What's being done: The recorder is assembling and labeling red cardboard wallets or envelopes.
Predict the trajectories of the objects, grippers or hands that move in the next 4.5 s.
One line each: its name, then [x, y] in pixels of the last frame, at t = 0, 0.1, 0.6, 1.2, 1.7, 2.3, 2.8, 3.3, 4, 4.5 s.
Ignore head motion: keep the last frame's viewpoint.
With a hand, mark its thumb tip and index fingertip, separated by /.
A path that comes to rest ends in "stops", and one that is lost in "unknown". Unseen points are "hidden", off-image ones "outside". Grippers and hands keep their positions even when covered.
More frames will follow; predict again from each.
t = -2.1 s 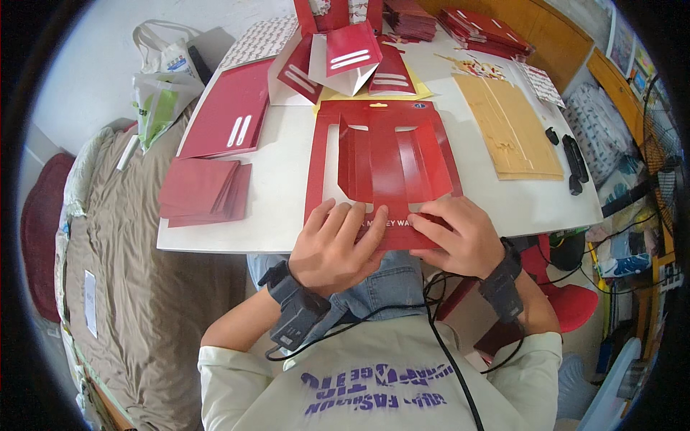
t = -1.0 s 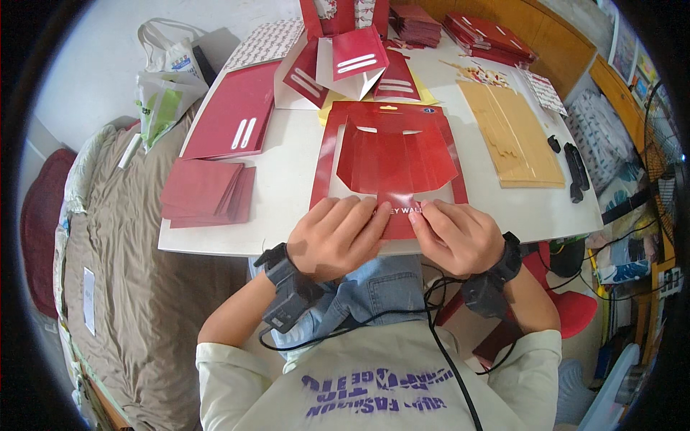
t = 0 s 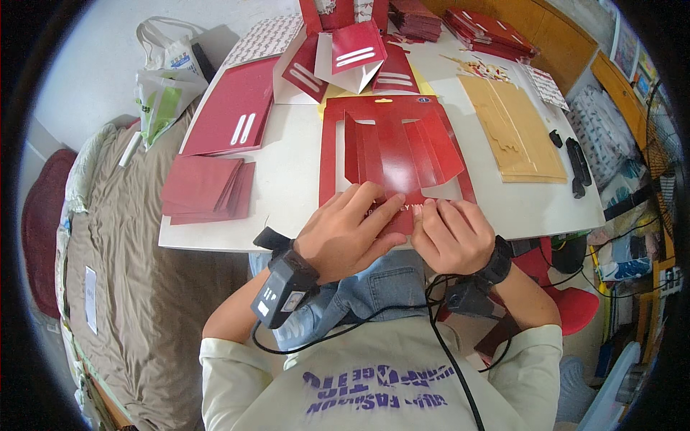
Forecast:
left hand: [397, 241]/[401, 196] [398, 239]/[400, 196] [389, 227]/[393, 197] [388, 225]/[391, 199] [376, 221]/[383, 197] [379, 233]/[387, 198] [377, 226]/[365, 192] [374, 228]/[379, 196] [371, 229]/[375, 206] [378, 235]/[386, 207]
right hand: [420, 213]/[427, 216] [420, 213]/[427, 216] [417, 228]/[417, 203] [414, 237]/[414, 209] [411, 232]/[412, 208] [409, 231]/[413, 211] [416, 225]/[423, 207] [413, 231]/[419, 207] [413, 242]/[408, 209] [416, 240]/[407, 214]

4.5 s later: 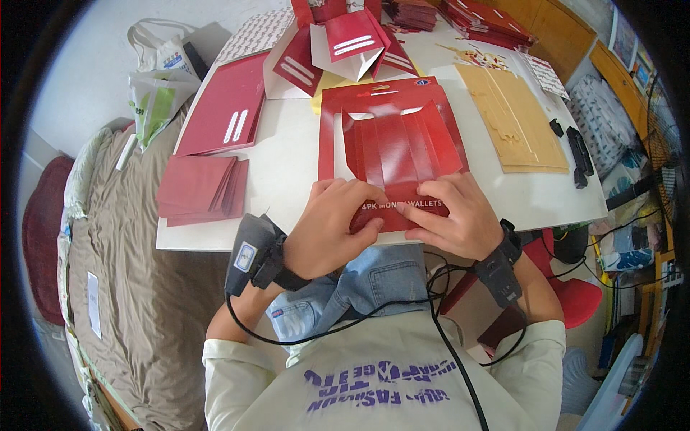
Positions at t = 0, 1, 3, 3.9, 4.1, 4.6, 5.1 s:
red windowed cardboard wallet box: [392, 147] [387, 144] [398, 147] [397, 139] [405, 138] [410, 141] [413, 140]
left hand: [376, 230]/[383, 201] [356, 216]/[375, 198] [382, 226]/[394, 196] [380, 219]/[389, 195] [371, 220]/[377, 187] [373, 216]/[385, 194] [363, 212]/[371, 190]
right hand: [416, 234]/[405, 208] [435, 208]/[425, 195] [413, 216]/[411, 198] [414, 202]/[413, 195] [422, 199]/[420, 189] [409, 211]/[409, 196] [409, 208]/[406, 202]

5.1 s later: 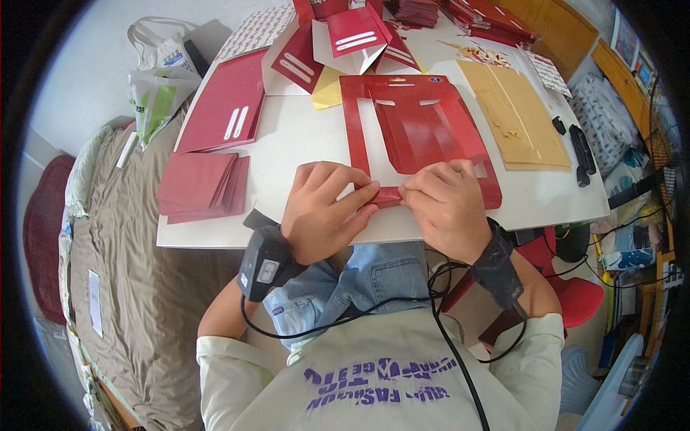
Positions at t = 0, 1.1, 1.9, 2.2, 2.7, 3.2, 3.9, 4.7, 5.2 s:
red windowed cardboard wallet box: [415, 136] [406, 136] [395, 141] [393, 135] [387, 136] [388, 137] [386, 135] [379, 136] [375, 137]
left hand: [365, 209]/[373, 187] [354, 211]/[368, 190] [378, 214]/[382, 194] [382, 210]/[387, 187] [376, 206]/[380, 186] [391, 209]/[386, 182] [390, 204]/[385, 181] [382, 205]/[393, 184] [395, 206]/[404, 188]
right hand: [411, 205]/[408, 199] [409, 204]/[411, 193] [413, 212]/[413, 194] [409, 205]/[409, 189] [421, 206]/[419, 184] [418, 210]/[421, 188] [415, 201]/[417, 193] stops

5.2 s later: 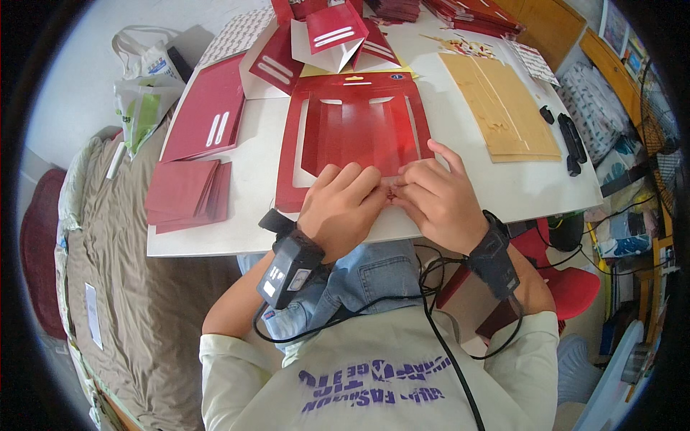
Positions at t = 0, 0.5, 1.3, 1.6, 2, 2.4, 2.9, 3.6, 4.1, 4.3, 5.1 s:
red windowed cardboard wallet box: [355, 136] [355, 135] [353, 135] [352, 135] [351, 134] [349, 134] [351, 133] [361, 133] [365, 133] [368, 131] [374, 134]
left hand: [378, 205]/[386, 186] [375, 206]/[381, 188] [385, 207]/[394, 184] [390, 207]/[399, 184] [392, 206]/[396, 190] [395, 209]/[406, 196] [382, 204]/[389, 188] [364, 208]/[369, 187] [371, 209]/[380, 187] [358, 208]/[362, 183] [344, 212]/[346, 190]
right hand: [400, 204]/[400, 193] [411, 205]/[416, 186] [418, 211]/[416, 186] [417, 207]/[412, 182] [423, 208]/[420, 189] [421, 204]/[421, 202] [425, 203]/[424, 198] [419, 201]/[419, 199] [402, 205]/[402, 197] [409, 200]/[407, 193] [394, 202]/[391, 194]

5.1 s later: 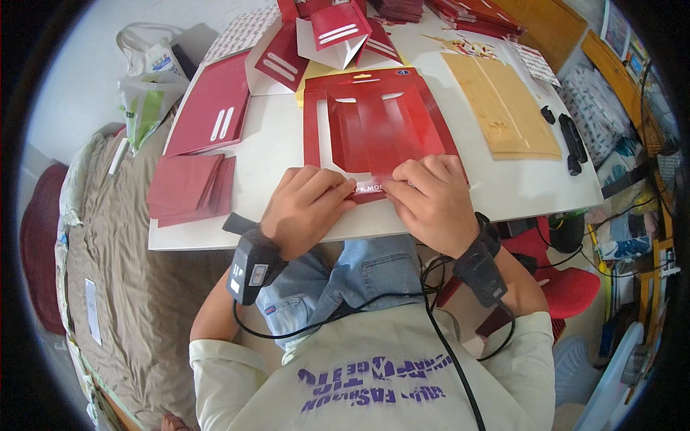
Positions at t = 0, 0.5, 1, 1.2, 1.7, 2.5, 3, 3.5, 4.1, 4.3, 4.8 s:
left hand: [346, 207]/[349, 185] [344, 209]/[359, 187] [341, 206]/[364, 182] [338, 202]/[358, 181] [340, 206]/[352, 187] [360, 211]/[374, 187] [358, 207]/[371, 198] [371, 208]/[373, 186] [380, 204]/[381, 182] [378, 210]/[380, 183] [364, 204]/[373, 184]
right hand: [397, 198]/[394, 189] [414, 202]/[410, 179] [424, 191]/[414, 174] [417, 199]/[410, 177] [414, 200]/[403, 187] [408, 204]/[402, 191] [400, 202]/[403, 195] [398, 210]/[408, 206] [400, 200]/[400, 186] [404, 201]/[403, 186] [397, 201]/[399, 192]

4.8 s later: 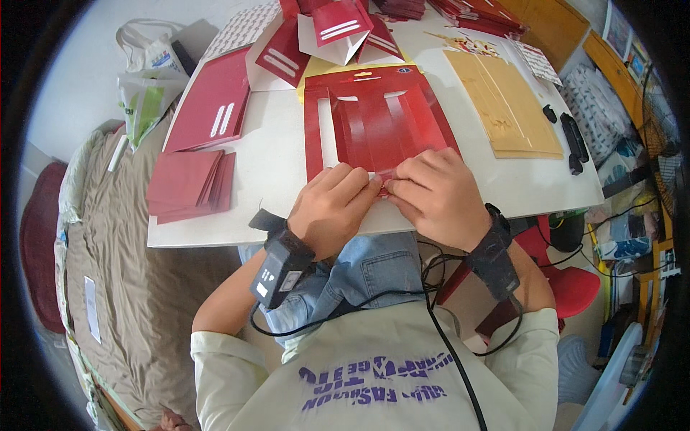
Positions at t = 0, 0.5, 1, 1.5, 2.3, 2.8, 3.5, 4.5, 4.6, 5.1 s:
red windowed cardboard wallet box: [378, 127] [393, 125] [397, 125] [401, 125] [390, 124] [387, 123] [377, 124] [371, 131] stops
left hand: [366, 201]/[375, 180] [347, 207]/[350, 179] [349, 201]/[361, 181] [340, 199]/[352, 177] [355, 202]/[361, 187] [358, 199]/[360, 183] [357, 196]/[362, 186] [377, 201]/[389, 185] [377, 202]/[389, 186] [388, 199]/[399, 187]
right hand: [399, 198]/[401, 189] [409, 191]/[410, 185] [389, 195]/[385, 186] [386, 198]/[386, 190] [394, 197]/[394, 188] [407, 192]/[408, 180] [423, 197]/[420, 165] [420, 197]/[416, 185] [420, 197]/[417, 185] [420, 186]/[415, 176]

